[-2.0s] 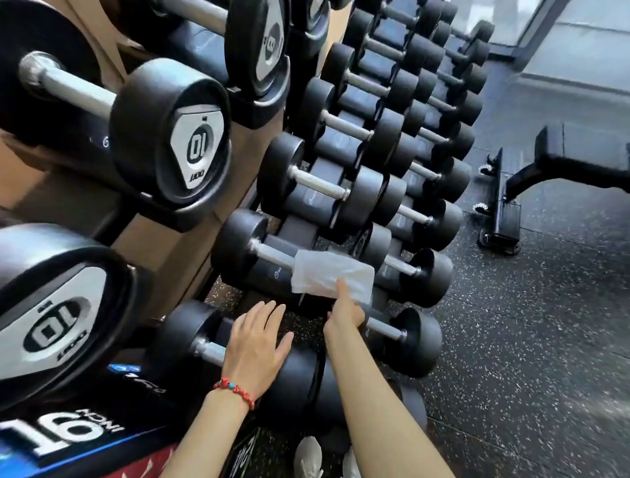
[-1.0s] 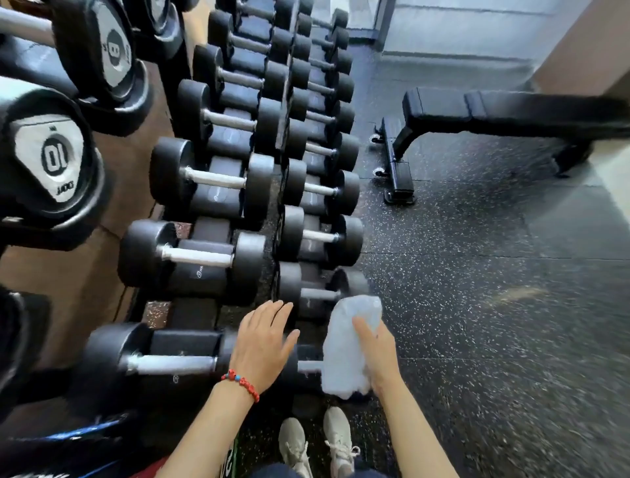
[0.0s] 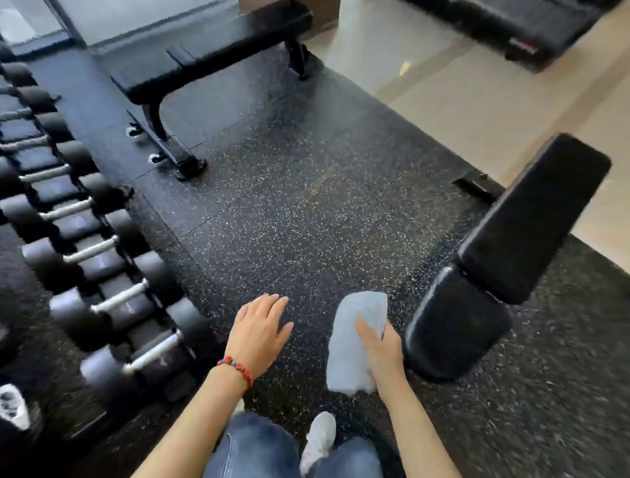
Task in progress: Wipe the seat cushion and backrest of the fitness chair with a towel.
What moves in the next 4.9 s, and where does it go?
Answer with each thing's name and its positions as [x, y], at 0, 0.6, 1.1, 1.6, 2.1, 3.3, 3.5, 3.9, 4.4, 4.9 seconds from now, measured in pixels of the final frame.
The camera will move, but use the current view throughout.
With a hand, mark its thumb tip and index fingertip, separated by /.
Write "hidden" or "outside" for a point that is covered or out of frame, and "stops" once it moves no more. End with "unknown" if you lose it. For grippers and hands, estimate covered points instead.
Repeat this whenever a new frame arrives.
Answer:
white towel: [354, 342] [474, 347] [496, 298] [513, 311] [459, 331] [419, 338] [438, 308] [428, 336] [452, 325] [447, 294]
left hand: [290, 322]/[280, 309] [417, 298]/[409, 282] [443, 268]/[427, 262] [462, 321]/[438, 322] [436, 353]/[417, 349] [422, 366]/[406, 354] [422, 366]/[406, 354] [424, 360]/[407, 349] [428, 338]/[416, 326] [438, 333]/[424, 321]
right hand: [357, 321]/[359, 313] [483, 331]/[488, 327] [496, 281]/[502, 276] [502, 298]/[502, 298] [450, 324]/[451, 321] [416, 334]/[411, 324] [432, 300]/[435, 290] [429, 329]/[424, 321] [452, 320]/[447, 312] [447, 287]/[442, 282]

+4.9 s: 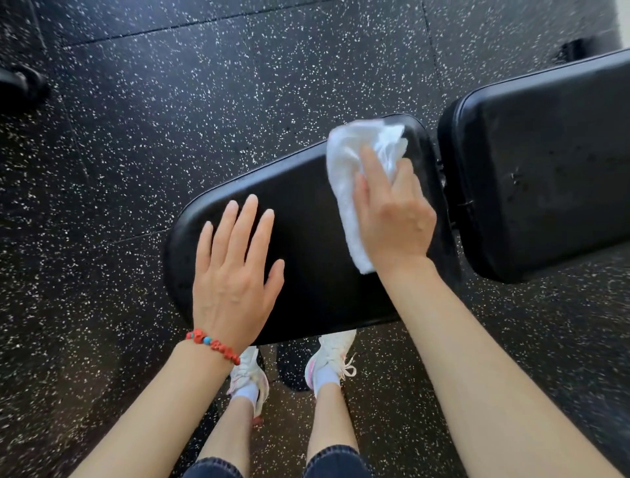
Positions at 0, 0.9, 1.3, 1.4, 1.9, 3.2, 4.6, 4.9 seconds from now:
white towel: [362, 185] [452, 266] [423, 200] [422, 225] [498, 260] [504, 168] [582, 204] [613, 93]
left hand: [271, 252]/[259, 209] [295, 250]/[288, 207] [295, 251]/[289, 207] [296, 251]/[290, 207] [368, 253]/[358, 207] [433, 205]/[421, 164] [527, 174]/[514, 131] [533, 166]/[519, 121]
right hand: [371, 167]/[373, 152] [442, 253]/[455, 236] [418, 186]/[440, 178] [415, 213]/[436, 203] [492, 248]/[512, 230] [498, 163]/[522, 141] [574, 188]/[592, 176] [601, 81]/[626, 62]

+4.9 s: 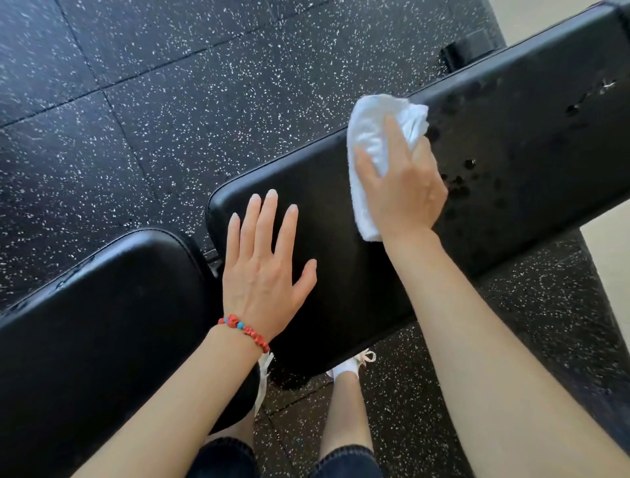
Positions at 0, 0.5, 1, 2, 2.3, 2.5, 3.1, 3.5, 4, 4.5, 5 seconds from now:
white towel: [382, 156] [412, 129] [450, 125] [471, 230] [454, 245] [565, 201] [538, 181] [566, 126] [518, 99] [526, 80] [553, 84]
left hand: [305, 252]/[285, 206] [323, 234]/[293, 190] [330, 229]/[303, 185] [362, 250]/[358, 202] [413, 226]/[409, 181] [441, 209]/[435, 168] [441, 201]/[432, 162] [458, 168]/[444, 127] [457, 167]/[447, 126] [485, 134]/[473, 94] [504, 126]/[491, 83]
right hand: [362, 148]/[387, 123] [393, 117]/[410, 98] [429, 118]/[446, 96] [464, 217]/[486, 202] [453, 237]/[465, 216] [563, 187]/[582, 174] [533, 168]/[545, 151] [558, 114]/[573, 95] [511, 84]/[522, 66] [527, 61]/[533, 46] [547, 74]/[553, 54]

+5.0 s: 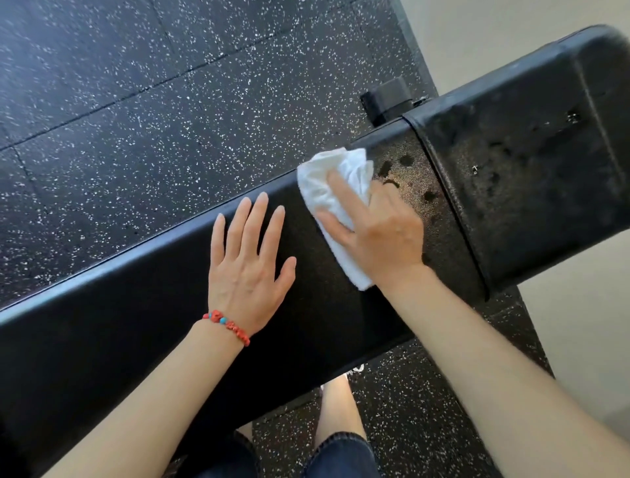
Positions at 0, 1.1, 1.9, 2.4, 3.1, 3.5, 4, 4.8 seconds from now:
white towel: [338, 207] [430, 239] [484, 171] [432, 144] [520, 88] [583, 164] [600, 172] [628, 168]
left hand: [286, 250]/[273, 205] [343, 252]/[340, 206] [404, 197]/[398, 154] [405, 198]/[398, 153] [446, 168]/[447, 122] [469, 161]/[466, 116] [524, 158]/[522, 114] [528, 137]/[524, 94]
right hand: [324, 200]/[340, 172] [429, 224]/[445, 212] [474, 157]/[490, 139] [432, 132]/[439, 113] [515, 69]/[528, 57] [569, 151]/[586, 135] [594, 155]/[609, 143] [617, 154]/outside

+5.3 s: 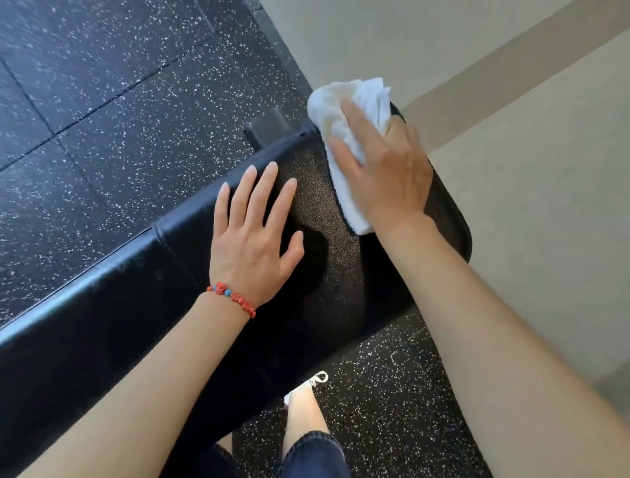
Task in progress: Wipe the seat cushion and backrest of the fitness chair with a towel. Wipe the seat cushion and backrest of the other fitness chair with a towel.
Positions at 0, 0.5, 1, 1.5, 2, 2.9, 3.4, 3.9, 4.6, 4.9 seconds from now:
white towel: [349, 144] [363, 143] [423, 346] outside hidden hidden hidden hidden hidden hidden
left hand: [294, 226]/[285, 180] [296, 228]/[285, 181] [288, 321]/[278, 251] outside unknown
right hand: [336, 138]/[351, 112] [347, 132]/[363, 103] [431, 307]/[443, 279] outside unknown

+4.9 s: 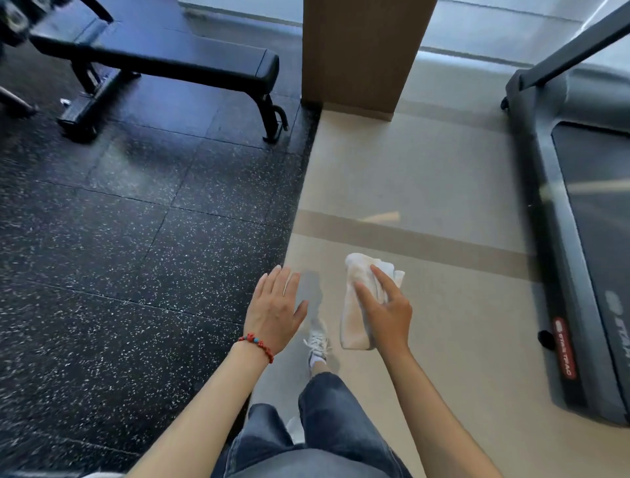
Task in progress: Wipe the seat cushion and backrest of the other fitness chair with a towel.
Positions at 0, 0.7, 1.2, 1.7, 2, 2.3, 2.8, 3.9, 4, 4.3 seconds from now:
white towel: [367, 299] [322, 137] [260, 58] [249, 15] outside outside [254, 19] [273, 61] [269, 70] [270, 65]
left hand: [304, 299]/[294, 278] [276, 144]/[266, 141] [220, 62]/[214, 62] [214, 19]/[209, 22] outside outside [229, 11]/[229, 16] [248, 69]/[248, 62] stops
right hand: [358, 279]/[369, 265] [313, 124]/[320, 117] [251, 47]/[262, 44] [242, 5]/[251, 4] outside outside [252, 13]/[260, 15] [269, 57]/[274, 58] [267, 66]/[272, 68] [266, 61]/[271, 61]

